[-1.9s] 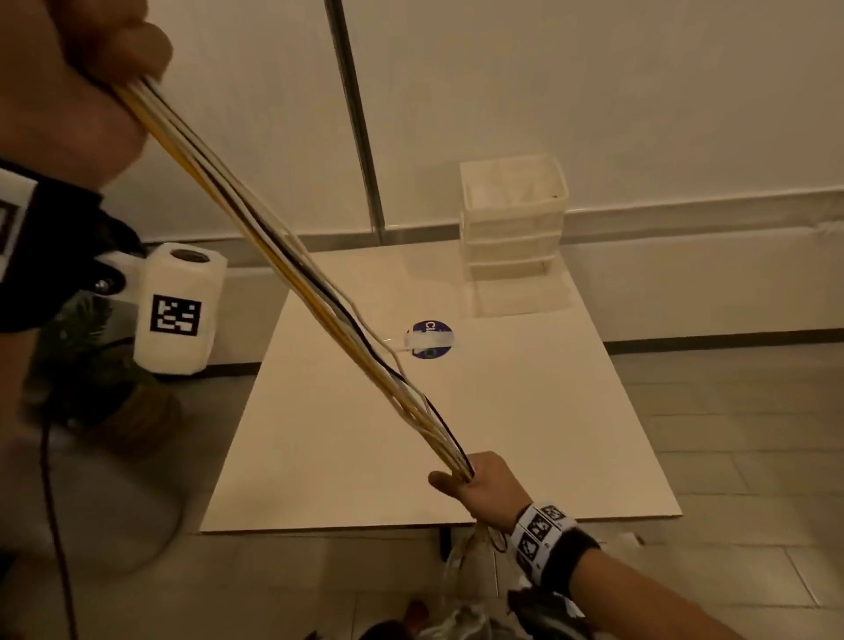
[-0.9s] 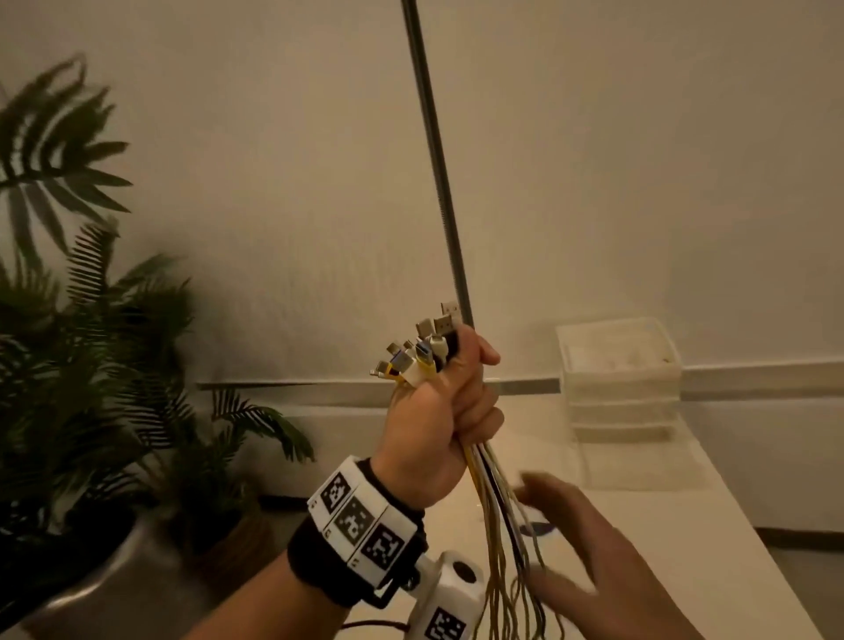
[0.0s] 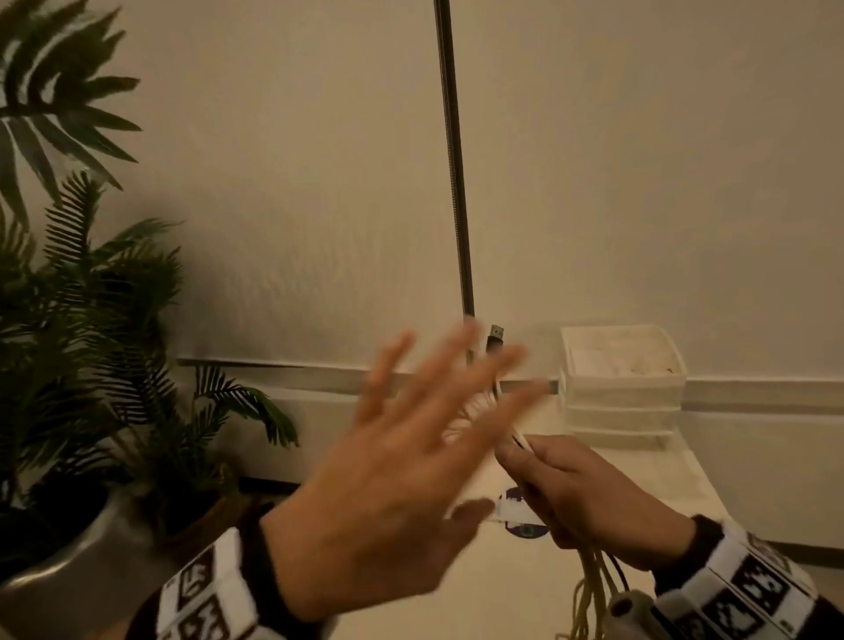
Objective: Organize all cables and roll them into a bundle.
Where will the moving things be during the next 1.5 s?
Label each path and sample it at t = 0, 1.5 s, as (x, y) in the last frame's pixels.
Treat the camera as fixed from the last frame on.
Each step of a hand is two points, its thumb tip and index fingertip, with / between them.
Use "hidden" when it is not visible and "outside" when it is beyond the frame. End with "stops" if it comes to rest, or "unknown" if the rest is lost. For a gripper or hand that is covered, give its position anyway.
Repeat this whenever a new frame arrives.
bundle of white, yellow and black cables: (521, 446) (503, 413)
left hand: (493, 513)/(527, 372) (472, 321)/(465, 352)
right hand: (502, 451)/(531, 493) (471, 540)/(473, 554)

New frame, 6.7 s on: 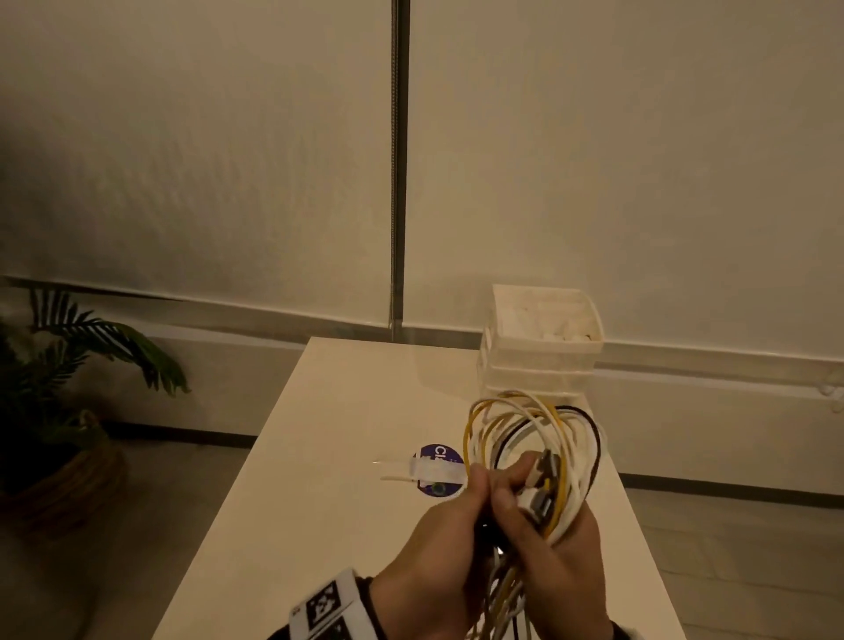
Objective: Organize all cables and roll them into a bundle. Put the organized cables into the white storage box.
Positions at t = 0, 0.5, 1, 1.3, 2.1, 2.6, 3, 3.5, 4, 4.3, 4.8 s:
bundle of white, yellow and black cables: hidden hidden hidden (521, 501) (506, 434) (490, 485) (500, 446) (496, 454) (476, 461) (483, 458) (484, 430)

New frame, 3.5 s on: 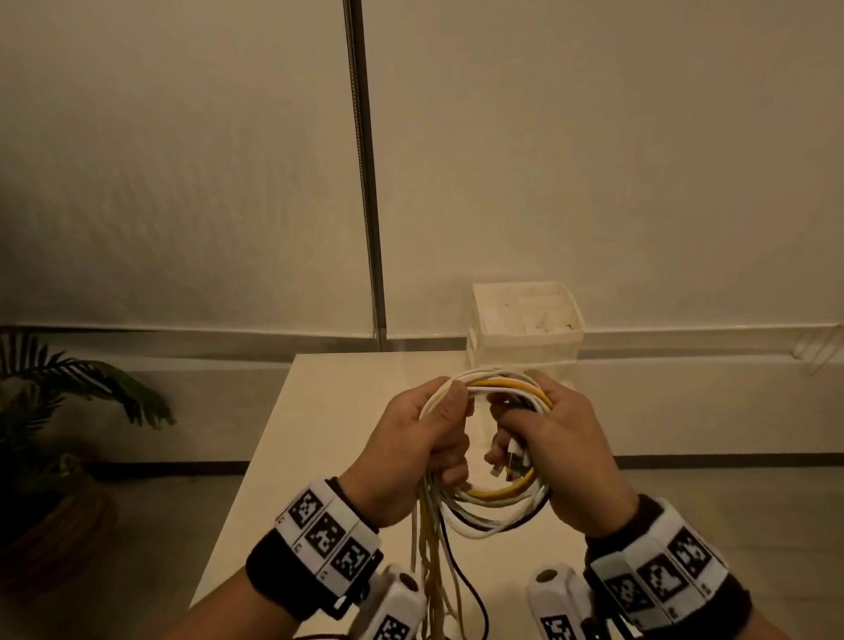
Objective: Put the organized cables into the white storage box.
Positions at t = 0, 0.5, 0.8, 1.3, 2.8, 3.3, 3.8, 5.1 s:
bundle of white, yellow and black cables: (488, 453) (468, 462) (475, 458) (474, 431) (481, 398) (483, 391) (485, 389) (483, 447)
left hand: (463, 384)/(467, 415) (475, 399)/(462, 423) (496, 388)/(493, 409) (456, 386)/(459, 407) (425, 440)/(410, 409) (469, 506)/(469, 494) (535, 495)/(551, 470) (461, 453)/(461, 455)
right hand: (503, 414)/(488, 403) (526, 441)/(509, 331) (479, 410)/(465, 403) (503, 391)/(497, 376) (490, 351)/(498, 346) (488, 339)/(497, 338) (490, 328)/(499, 326) (499, 426)/(495, 382)

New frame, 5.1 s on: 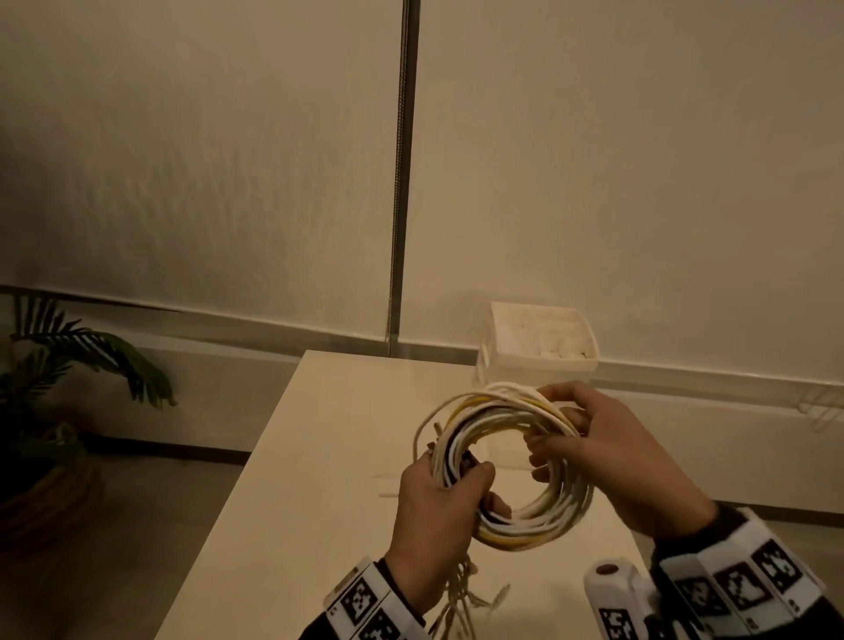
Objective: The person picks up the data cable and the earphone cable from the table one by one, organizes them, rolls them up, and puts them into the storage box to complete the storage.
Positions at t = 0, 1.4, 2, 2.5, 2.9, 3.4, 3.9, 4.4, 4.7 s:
bundle of white, yellow and black cables: (508, 466) (494, 487) (447, 388) (455, 349) (410, 322) (412, 397) (456, 438) (471, 490) (477, 497)
left hand: (485, 469)/(484, 471) (486, 453)/(481, 440) (436, 386)/(426, 391) (443, 341)/(433, 354) (407, 324)/(394, 328) (397, 389)/(388, 386) (433, 430)/(427, 427) (471, 506)/(478, 498) (483, 506)/(481, 496)
right hand: (528, 447)/(527, 402) (494, 462)/(493, 454) (507, 428)/(501, 388) (560, 431)/(533, 425) (453, 490)/(412, 499) (538, 429)/(492, 411) (479, 433)/(480, 412) (482, 463)/(485, 471) (481, 462)/(496, 474)

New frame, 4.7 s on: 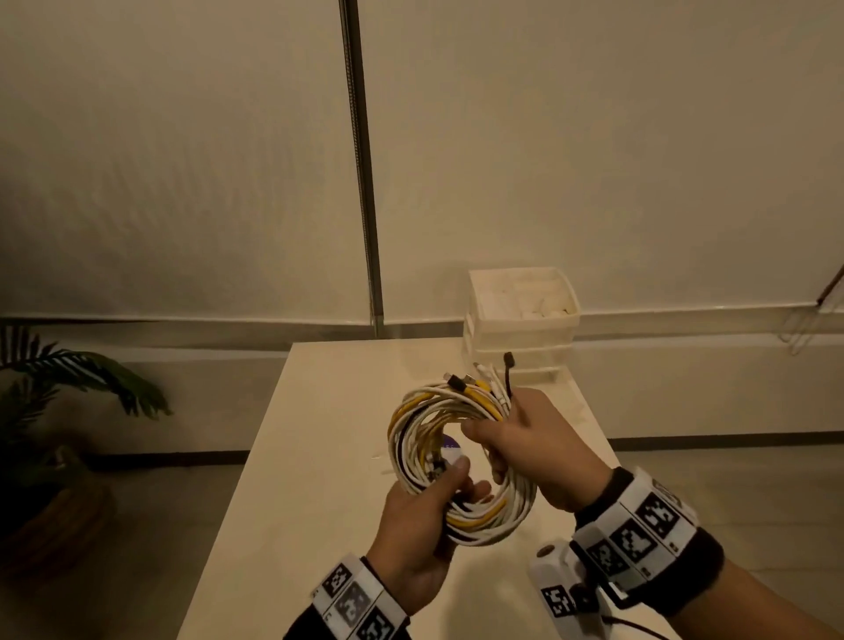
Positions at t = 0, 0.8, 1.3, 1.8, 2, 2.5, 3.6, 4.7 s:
bundle of white, yellow and black cables: (462, 458) (400, 404) (442, 407) (467, 401) (474, 405) (518, 473) (562, 325) (507, 303)
left hand: (469, 465)/(468, 457) (407, 411)/(403, 434) (441, 412)/(433, 401) (469, 413)/(474, 410) (465, 439)/(452, 424) (542, 360)/(569, 349) (523, 301)/(523, 273) (537, 481)/(534, 414)
right hand: (460, 424)/(476, 433) (547, 435)/(494, 419) (450, 412)/(452, 416) (492, 379)/(490, 386) (496, 377)/(498, 388) (502, 411)/(493, 382) (544, 260)/(570, 268) (503, 248)/(521, 253)

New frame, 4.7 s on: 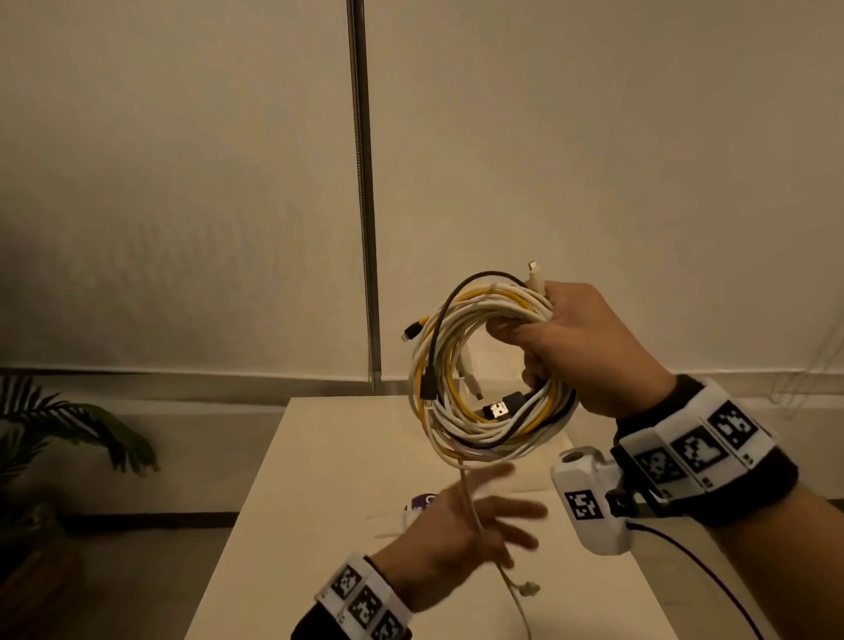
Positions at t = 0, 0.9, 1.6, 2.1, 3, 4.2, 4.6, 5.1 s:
bundle of white, yellow and black cables: (493, 369) (476, 416) (469, 415) (471, 426) (458, 441) (414, 431) (412, 493) (402, 525)
left hand: (525, 539)/(523, 473) (478, 427)/(489, 418) (441, 409)/(446, 409) (447, 421)/(445, 411) (449, 391)/(446, 398) (380, 382)/(381, 398) (387, 447)/(391, 455) (391, 469)/(389, 486)
right hand: (490, 322)/(505, 327) (498, 386)/(498, 388) (492, 394)/(486, 392) (492, 417)/(482, 397) (482, 439)/(471, 413) (452, 449)/(462, 429) (449, 499)/(447, 458) (435, 515)/(419, 502)

